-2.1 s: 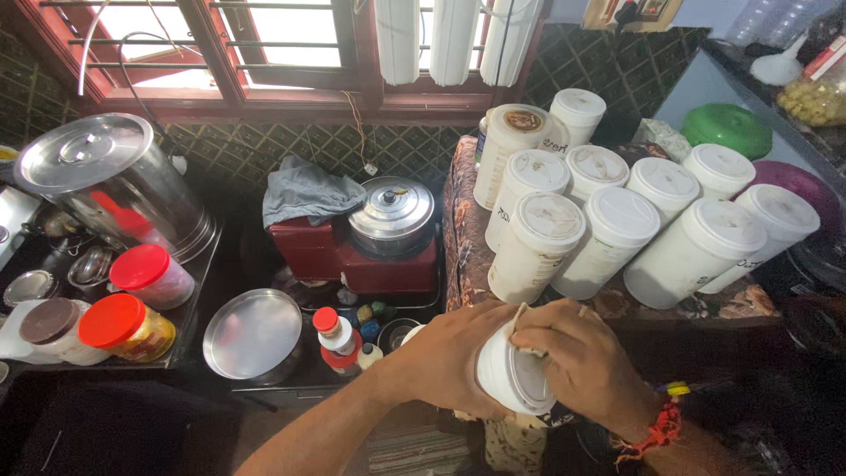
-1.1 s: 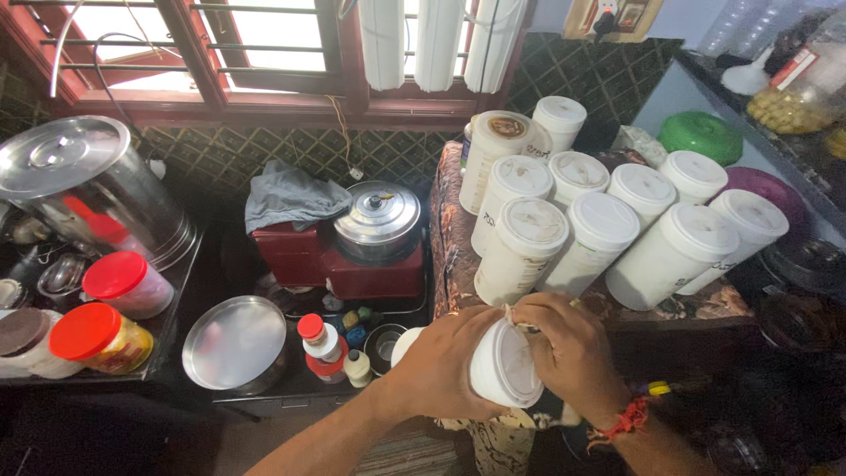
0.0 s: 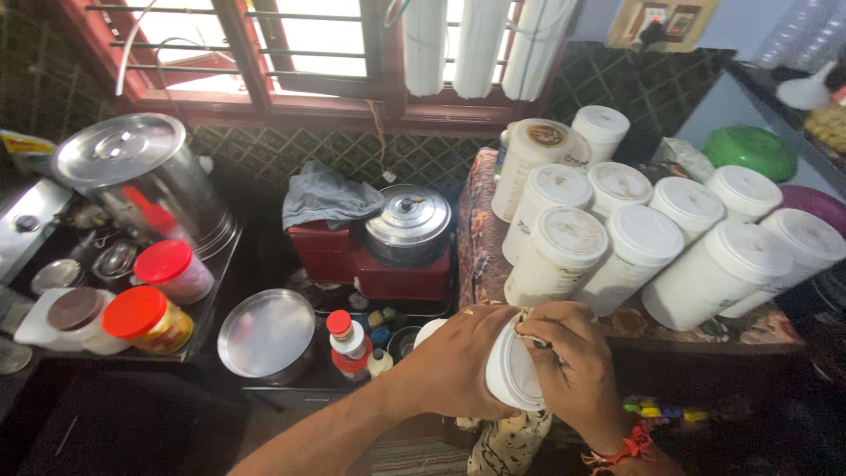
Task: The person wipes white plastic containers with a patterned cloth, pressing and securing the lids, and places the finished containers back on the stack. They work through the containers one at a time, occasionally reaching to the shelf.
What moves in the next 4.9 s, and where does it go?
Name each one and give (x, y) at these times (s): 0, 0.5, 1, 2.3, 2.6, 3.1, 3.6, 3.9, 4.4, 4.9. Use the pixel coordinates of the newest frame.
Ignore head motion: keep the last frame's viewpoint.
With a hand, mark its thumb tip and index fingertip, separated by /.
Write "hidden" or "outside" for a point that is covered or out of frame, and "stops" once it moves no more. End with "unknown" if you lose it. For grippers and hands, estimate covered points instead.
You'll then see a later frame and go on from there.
white plastic container with lid: (500, 360) (468, 354) (466, 353) (473, 354) (468, 359) (489, 364) (476, 369) (464, 359) (462, 364) (481, 364)
beige and black patterned cloth: (510, 440) (497, 429) (503, 430) (512, 437) (500, 441) (487, 455) (484, 443) (482, 437) (480, 451) (551, 355)
left hand: (515, 419)/(513, 307) (501, 407)/(489, 305) (491, 405)/(488, 307) (498, 410)/(493, 315) (492, 410)/(494, 325) (515, 432)/(505, 340) (494, 422)/(490, 327) (481, 411)/(483, 325) (487, 415)/(482, 339) (509, 418)/(492, 346)
right hand: (529, 339)/(525, 327) (529, 330)/(511, 312) (528, 325)/(516, 309) (526, 349)/(509, 331) (533, 350)/(534, 331) (546, 354)/(542, 343) (508, 360)/(505, 345) (526, 351)/(516, 331) (522, 356)/(525, 345) (547, 355)/(540, 349)

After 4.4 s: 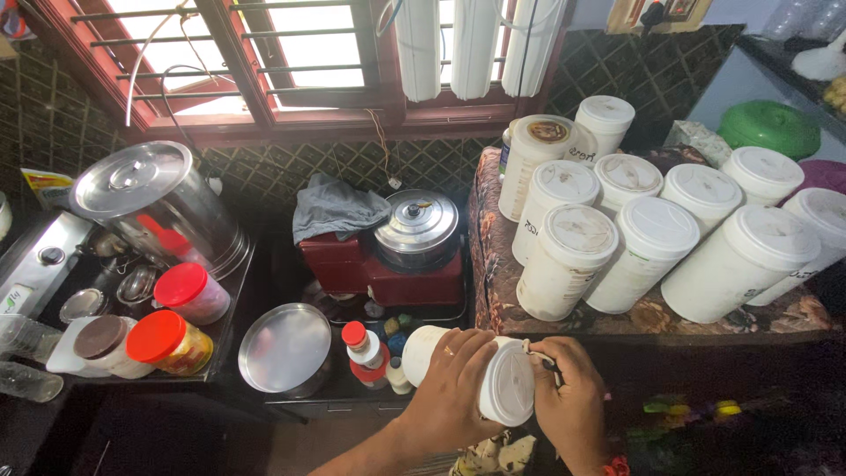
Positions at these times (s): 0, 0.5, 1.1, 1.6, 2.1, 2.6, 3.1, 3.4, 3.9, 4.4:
white plastic container with lid: (473, 370) (492, 369) (479, 375) (479, 366) (476, 364) (481, 371) (486, 389) (485, 374) (493, 390) (497, 360)
beige and black patterned cloth: (497, 457) (565, 355) (511, 440) (520, 434) (514, 454) (508, 454) (539, 466) (547, 439) (559, 451) (523, 446)
left hand: (503, 421)/(492, 344) (525, 422)/(502, 350) (498, 431)/(487, 337) (493, 416)/(489, 332) (493, 419)/(495, 332) (500, 426)/(497, 337) (497, 448)/(515, 354) (489, 431)/(497, 337) (494, 448)/(512, 351) (517, 409)/(482, 326)
right hand: (535, 358)/(537, 347) (561, 355)/(553, 350) (516, 360)/(512, 347) (539, 358)/(529, 341) (526, 353)/(526, 339) (538, 358)/(541, 347) (518, 366)/(523, 359) (540, 366)/(547, 358) (524, 369)/(525, 363) (567, 366)/(552, 355)

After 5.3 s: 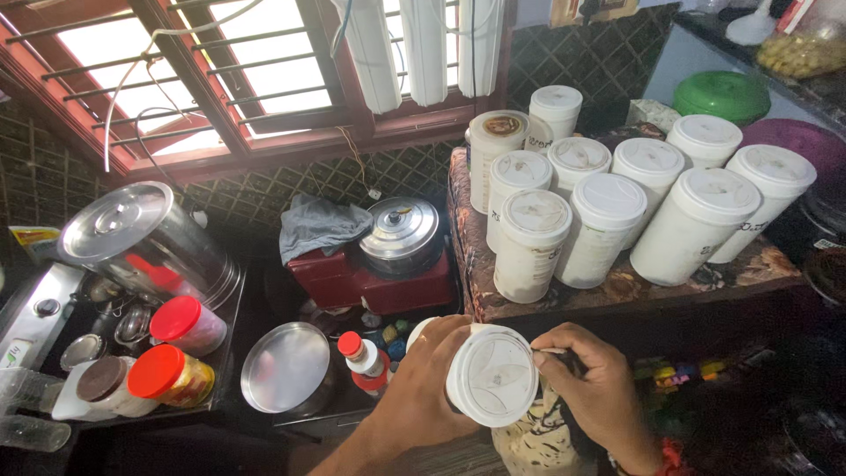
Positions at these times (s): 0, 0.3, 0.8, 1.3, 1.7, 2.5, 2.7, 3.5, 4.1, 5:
white plastic container with lid: (476, 368) (467, 375) (485, 398) (468, 366) (462, 364) (466, 373) (461, 367) (469, 354) (473, 350) (466, 348)
beige and black patterned cloth: (535, 436) (547, 446) (549, 456) (513, 428) (516, 430) (538, 420) (528, 418) (517, 419) (522, 418) (523, 425)
left hand: (485, 417)/(465, 328) (477, 425)/(470, 333) (484, 453)/(485, 350) (472, 420)/(462, 325) (471, 416)/(464, 326) (469, 427)/(471, 330) (462, 418)/(469, 327) (473, 407)/(469, 313) (483, 399)/(475, 313) (487, 392)/(472, 315)
right hand: (537, 358)/(536, 350) (531, 371)/(533, 363) (497, 359)/(501, 351) (531, 356)/(530, 346) (531, 359)/(530, 347) (510, 345)/(508, 331) (523, 356)/(520, 340) (504, 334)/(495, 317) (511, 331)/(497, 316) (524, 319)/(517, 307)

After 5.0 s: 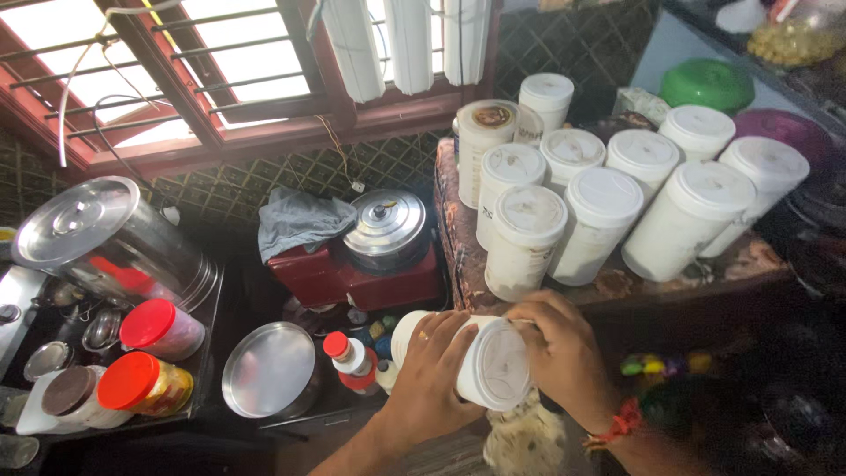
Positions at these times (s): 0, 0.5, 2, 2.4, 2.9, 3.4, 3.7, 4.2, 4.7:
white plastic container with lid: (465, 356) (488, 338) (471, 366) (470, 370) (471, 365) stops
beige and black patterned cloth: (526, 436) (517, 435) (512, 443) (511, 445) (507, 445) (514, 446) (511, 442) (530, 436) (521, 435)
left hand: (486, 400)/(472, 323) (513, 383)/(460, 310) (500, 413)/(476, 321) (498, 419)/(476, 325) (504, 415)/(478, 322) (503, 407)/(474, 317) (504, 404)/(479, 319) (503, 397)/(480, 315) (499, 399)/(479, 319)
right hand: (525, 325)/(518, 313) (546, 325)/(540, 317) (499, 349)/(495, 339) (507, 343)/(496, 331) (501, 350)/(503, 337) (495, 355)/(507, 355) (491, 345)/(509, 346) (504, 321)/(521, 316) (501, 326)/(510, 314)

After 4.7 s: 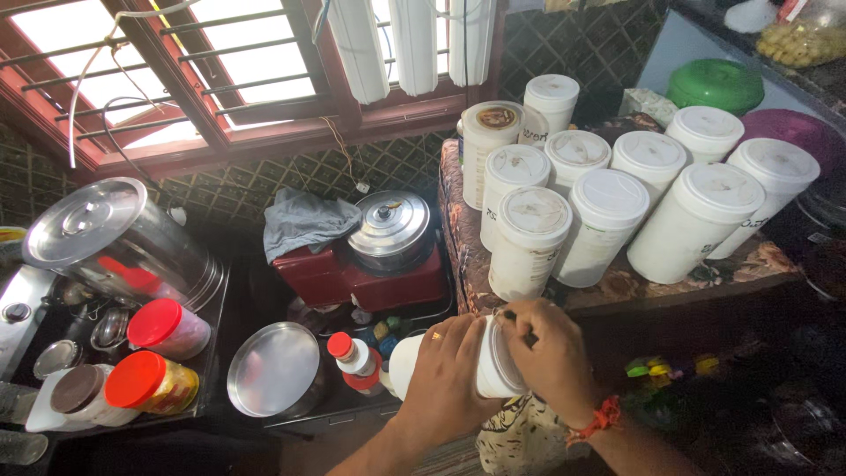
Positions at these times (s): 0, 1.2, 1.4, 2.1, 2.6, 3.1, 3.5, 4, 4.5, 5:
white plastic container with lid: (465, 361) (471, 369) (477, 372) (509, 416) (566, 440) (596, 416) (606, 399) (555, 350) (595, 400) (602, 402)
beige and black patterned cloth: (521, 434) (520, 437) (539, 443) (571, 428) (574, 325) (482, 441) (650, 357) (623, 416) outside (618, 401)
left hand: (500, 398)/(479, 318) (500, 412)/(479, 326) (507, 421)/(482, 329) (511, 475)/(518, 353) outside/(566, 357) (564, 391)/(587, 324) (590, 371)/(575, 302) (556, 342)/(529, 272) (558, 342)/(554, 292) (627, 417)/(581, 329)
right hand: (501, 325)/(510, 312) (498, 348)/(509, 343) (513, 335)/(526, 338) (572, 303)/(590, 309) (599, 313)/(592, 304) (597, 401)/(586, 388) (648, 400)/(631, 380) (589, 421)/(553, 405) (630, 366)/(576, 362) (638, 348)/(597, 337)

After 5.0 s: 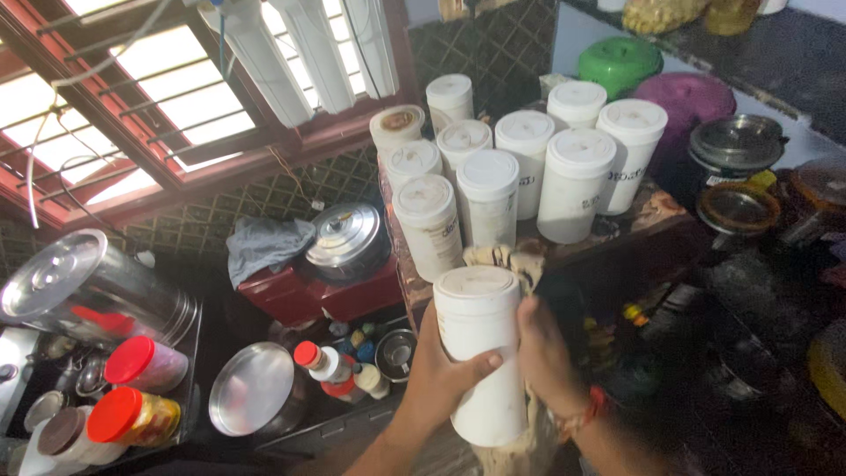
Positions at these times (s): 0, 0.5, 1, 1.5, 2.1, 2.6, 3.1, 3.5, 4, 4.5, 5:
white plastic container with lid: (481, 352) (458, 342) (457, 324) (447, 343) (459, 362) (488, 311) (495, 306) (508, 290) (527, 260) (580, 270) (541, 227)
beige and black patterned cloth: (526, 357) (509, 360) (512, 376) (507, 270) (505, 255) (565, 318) (672, 142) (586, 137) (573, 137) stops
left hand: (494, 358)/(466, 294) (437, 330)/(429, 282) (467, 337)/(432, 269) (431, 340)/(428, 277) (421, 356)/(468, 300) (445, 295)/(489, 263) (451, 306)/(486, 260) (483, 303)/(480, 244) (530, 275)/(490, 207) (572, 297)/(545, 220) (516, 309)/(501, 253)
right hand: (530, 305)/(508, 305) (516, 322)/(499, 333) (526, 301)/(500, 305) (525, 305)/(485, 304) (550, 240)/(518, 236) (564, 338)/(554, 337) (742, 64)/(755, 30) (578, 114)/(596, 111) (629, 145)/(617, 134) (560, 315)/(607, 254) (518, 260)/(570, 213)

